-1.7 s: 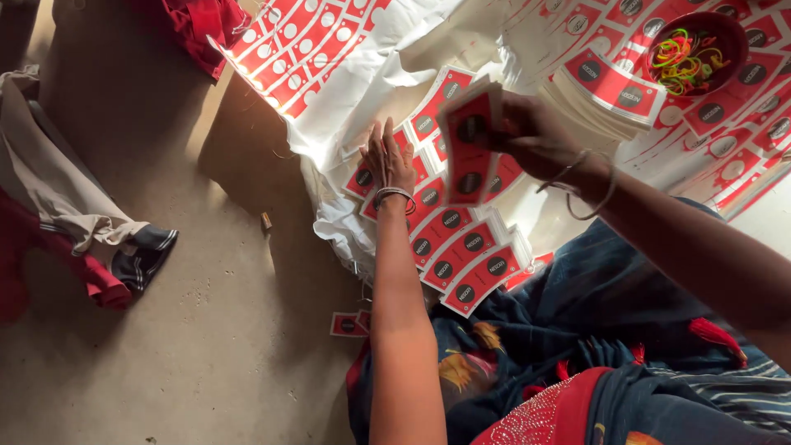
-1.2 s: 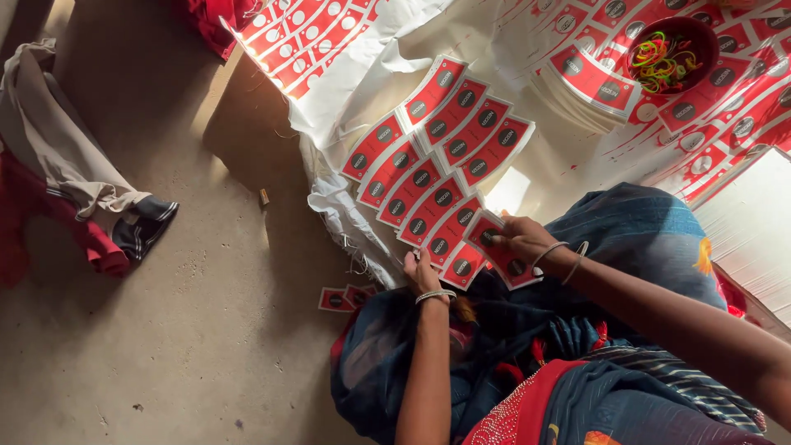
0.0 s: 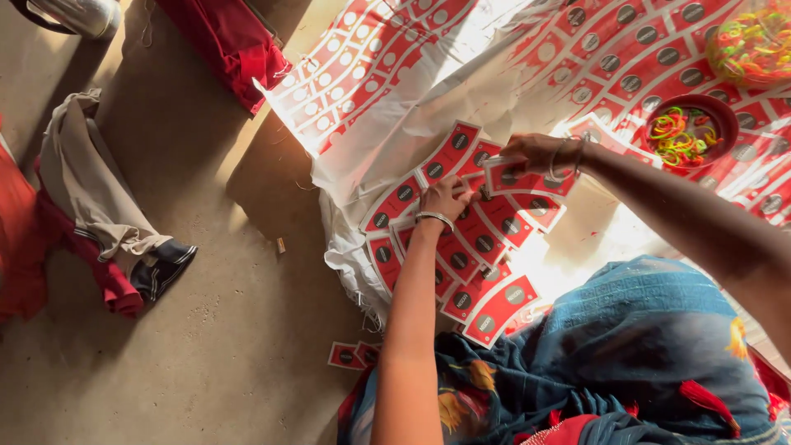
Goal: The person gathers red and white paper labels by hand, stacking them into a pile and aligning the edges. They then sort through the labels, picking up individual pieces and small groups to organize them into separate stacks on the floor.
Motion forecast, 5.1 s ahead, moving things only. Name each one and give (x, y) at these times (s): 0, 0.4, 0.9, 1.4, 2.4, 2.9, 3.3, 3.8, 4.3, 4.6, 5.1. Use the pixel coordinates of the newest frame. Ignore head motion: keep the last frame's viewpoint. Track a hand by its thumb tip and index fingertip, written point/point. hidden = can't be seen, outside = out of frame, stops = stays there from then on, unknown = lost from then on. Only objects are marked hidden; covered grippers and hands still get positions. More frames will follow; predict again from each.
gathered stack of red and white labels: (525, 178) (540, 137) (503, 214) (510, 218) (532, 246) (501, 214) (510, 224) (512, 228) (512, 235) (524, 239) (523, 206)
fanned bunch of red and white labels: hidden hidden hidden hidden (436, 248) (447, 242) (448, 244) (452, 249) (455, 257) (454, 261) (451, 250)
left hand: (473, 193)/(463, 184) (482, 193)/(469, 169) (482, 199)/(477, 190) (520, 171)/(490, 170) (480, 178)/(484, 179) (473, 188)/(466, 172) (458, 189)/(463, 190) (474, 199)/(462, 189) (465, 216)/(459, 196) (424, 245)/(423, 220) (425, 232)/(422, 222)
right hand: (508, 179)/(499, 165) (543, 144)/(551, 134) (541, 233)/(543, 232) (523, 226)/(509, 225) (533, 242)/(521, 228) (487, 199)/(501, 171) (501, 202)/(496, 184) (507, 197)/(494, 185) (499, 226)/(504, 186) (509, 229)/(514, 194) (509, 211)/(521, 177)

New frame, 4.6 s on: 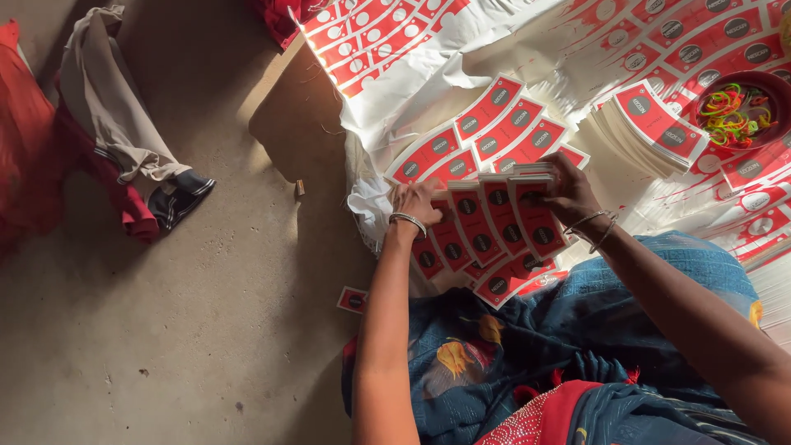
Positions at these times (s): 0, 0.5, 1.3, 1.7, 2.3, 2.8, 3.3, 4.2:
gathered stack of red and white labels: (539, 213) (542, 180) (510, 169) (513, 170) (558, 111) (458, 242) (530, 257) (467, 311)
fanned bunch of red and white labels: (467, 227) (470, 213) (461, 215) (463, 217) (444, 205) stops
left hand: (436, 212)/(437, 188) (444, 195)/(442, 184) (472, 150)/(475, 149) (474, 164)/(476, 150) (471, 141)/(461, 117) (464, 237)/(454, 207) (480, 251)/(515, 228) (444, 315)/(460, 276)
right hand: (526, 201)/(535, 167) (528, 183)/(544, 151) (516, 178)/(504, 125) (502, 158)/(505, 127) (556, 87)/(567, 72) (548, 229)/(561, 203) (545, 240)/(540, 224) (531, 201)/(546, 178)

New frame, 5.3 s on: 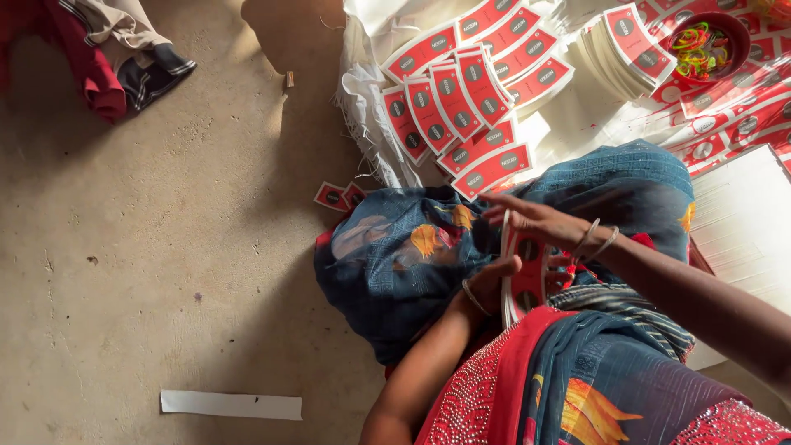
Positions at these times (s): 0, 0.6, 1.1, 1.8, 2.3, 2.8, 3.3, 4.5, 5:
gathered stack of red and white labels: (525, 272) (491, 133) (473, 116) (470, 120) (462, 127) (460, 131) (496, 113) outside outside
left hand: (512, 257)/(551, 246) (481, 139)/(446, 77) (473, 140)/(436, 87) (464, 130)/(433, 72) (412, 129)/(399, 122) (485, 137)/(438, 92) (499, 119)/(480, 107) (744, 213)/(766, 192) (754, 213)/(768, 194)
right hand: (514, 217)/(483, 200) (507, 142)/(513, 113) (490, 125)/(488, 106) (489, 127)/(486, 109) (495, 124)/(488, 100) (466, 126)/(458, 113) (507, 110)/(505, 96) outside outside

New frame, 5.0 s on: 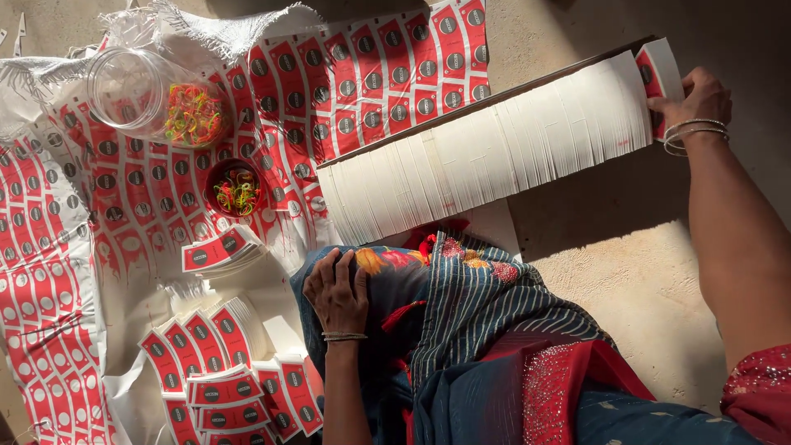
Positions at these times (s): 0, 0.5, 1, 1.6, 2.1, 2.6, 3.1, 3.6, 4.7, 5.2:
thick pile of red and white labels: (222, 253) (222, 253) (222, 253) (268, 287) (244, 307) (286, 292) (272, 313) (272, 316) (272, 317) (276, 307)
left hand: (362, 268)/(347, 252) (353, 273)/(339, 258) (339, 308)/(325, 295) (283, 302)/(275, 304) (275, 311)/(225, 321) (301, 318)/(248, 298) (297, 319)/(231, 328) (284, 318)/(214, 339) (253, 360)/(247, 360) (302, 313)/(256, 313)
right hand: (649, 108)/(678, 96) (647, 61)/(646, 51) (383, 155)/(376, 146) (256, 296)/(255, 278) (252, 315)/(238, 300) (310, 292)/(265, 282) (288, 286)/(262, 291) (308, 306)/(271, 292) (306, 282)/(266, 286) (296, 296)/(260, 292)

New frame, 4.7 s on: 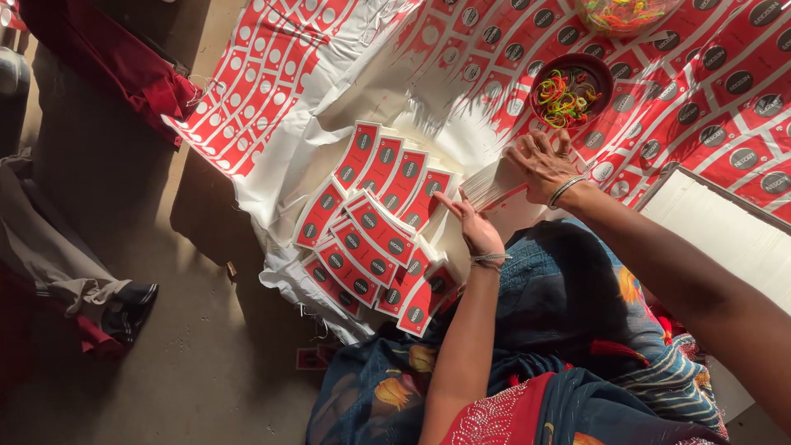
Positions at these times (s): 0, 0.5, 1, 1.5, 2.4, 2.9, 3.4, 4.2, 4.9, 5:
thick pile of red and white labels: (492, 185) (506, 183) (507, 192) (643, 269) outside hidden hidden hidden hidden hidden
fanned bunch of red and white labels: (360, 250) (360, 250) (360, 250) (360, 250) (360, 250) (360, 250) (360, 274) (352, 293) (385, 282) (384, 281)
left hand: (452, 203)/(434, 192) (510, 208)/(478, 166) (488, 225)/(481, 174) (572, 247)/(530, 184) (540, 302)/(534, 275) (370, 308)/(366, 298) (362, 274)/(338, 274) (373, 286)/(337, 282) (373, 264)/(353, 277) (377, 267)/(370, 274)
right hand: (539, 189)/(507, 153) (538, 197)/(516, 159) (532, 188)/(508, 167) (662, 251)/(667, 173) outside (656, 212)/(670, 192) (409, 219)/(422, 198) (401, 232)/(403, 222) (440, 221)/(434, 199) (440, 226)/(432, 199)

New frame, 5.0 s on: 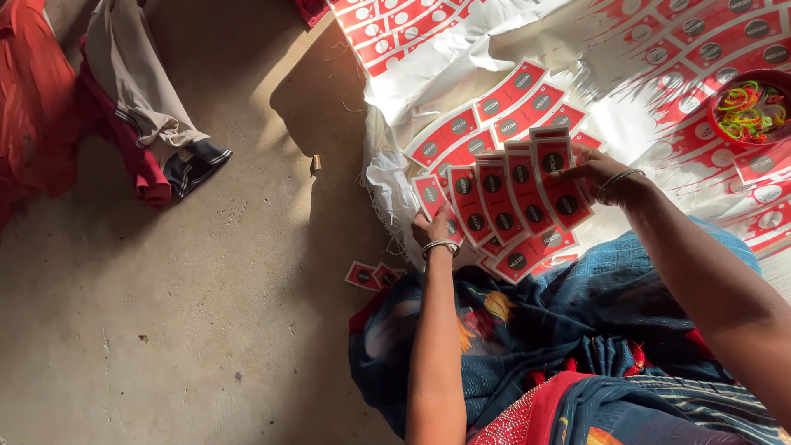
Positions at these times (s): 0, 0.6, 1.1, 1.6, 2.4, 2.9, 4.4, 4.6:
fanned bunch of red and white labels: (504, 192) (506, 243) (503, 311) (517, 309) (500, 319) (449, 338) outside (547, 405)
left hand: (449, 202)/(432, 209) (429, 236)/(453, 219) (472, 280)/(463, 254) (483, 271)/(470, 255) (478, 281)/(473, 261) (455, 259)/(454, 255) (507, 364)/(574, 345) (559, 383)/(570, 351)
right hand: (554, 176)/(549, 153) (565, 199)/(542, 173) (561, 233)/(555, 210) (636, 212)/(643, 201) (530, 252)/(523, 233) (646, 299)/(640, 275) (523, 341)/(502, 299) (553, 341)/(519, 283)

